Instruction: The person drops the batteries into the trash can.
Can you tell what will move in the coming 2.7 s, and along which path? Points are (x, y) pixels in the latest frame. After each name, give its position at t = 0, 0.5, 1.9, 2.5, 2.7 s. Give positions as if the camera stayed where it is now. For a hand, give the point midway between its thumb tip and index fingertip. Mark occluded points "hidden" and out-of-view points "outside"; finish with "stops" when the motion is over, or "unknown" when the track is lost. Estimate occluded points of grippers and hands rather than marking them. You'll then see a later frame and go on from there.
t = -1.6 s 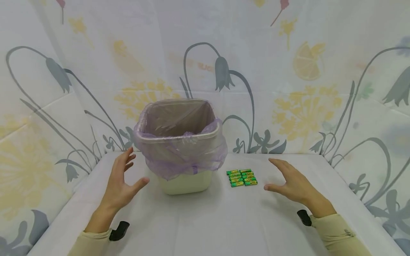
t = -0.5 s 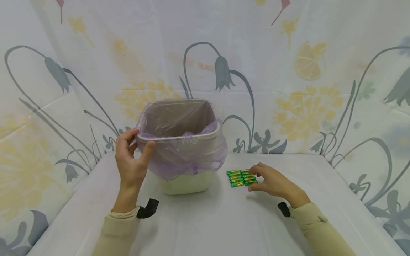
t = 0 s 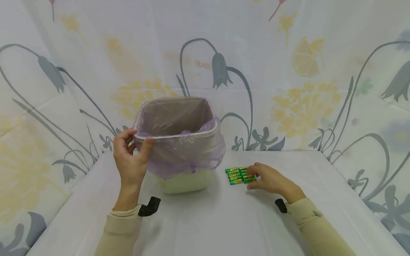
green and yellow battery: (250, 181) (250, 181) (246, 181) (235, 131) (220, 118)
right hand: (248, 182) (248, 185) (246, 182) (235, 134) (221, 120)

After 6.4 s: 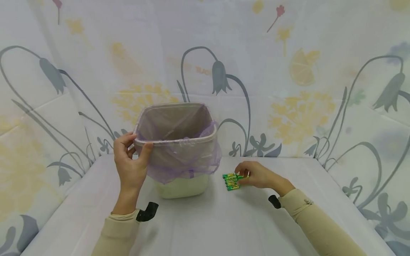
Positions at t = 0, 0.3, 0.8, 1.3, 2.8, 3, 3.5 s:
green and yellow battery: (247, 183) (247, 183) (247, 183) (247, 183) (240, 170) (235, 154) (215, 119)
right hand: (238, 178) (242, 181) (245, 184) (244, 186) (240, 172) (235, 156) (216, 121)

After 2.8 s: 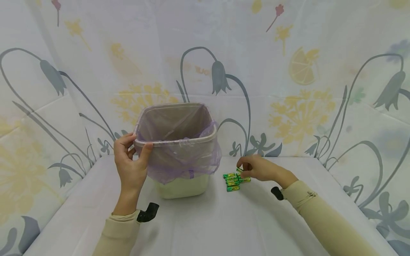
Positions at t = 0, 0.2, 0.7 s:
green and yellow battery: (240, 170) (235, 154) (215, 119)
right hand: (240, 171) (235, 156) (215, 121)

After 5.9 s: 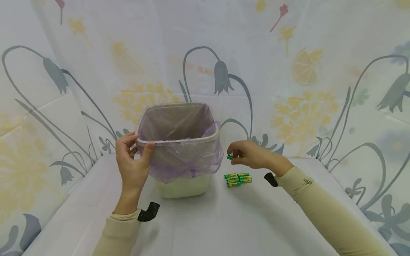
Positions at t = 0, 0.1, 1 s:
green and yellow battery: (231, 158) (230, 152) (200, 115)
right hand: (231, 159) (230, 154) (202, 117)

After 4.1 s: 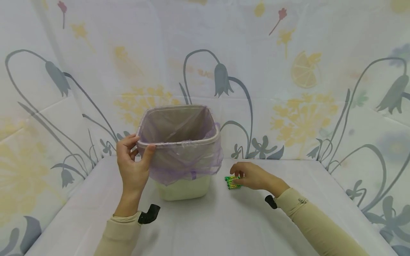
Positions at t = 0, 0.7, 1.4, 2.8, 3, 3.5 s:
green and yellow battery: (234, 187) (234, 187) (235, 189) (237, 173) (238, 157) (229, 117)
right hand: (233, 178) (233, 188) (234, 193) (236, 176) (238, 159) (229, 122)

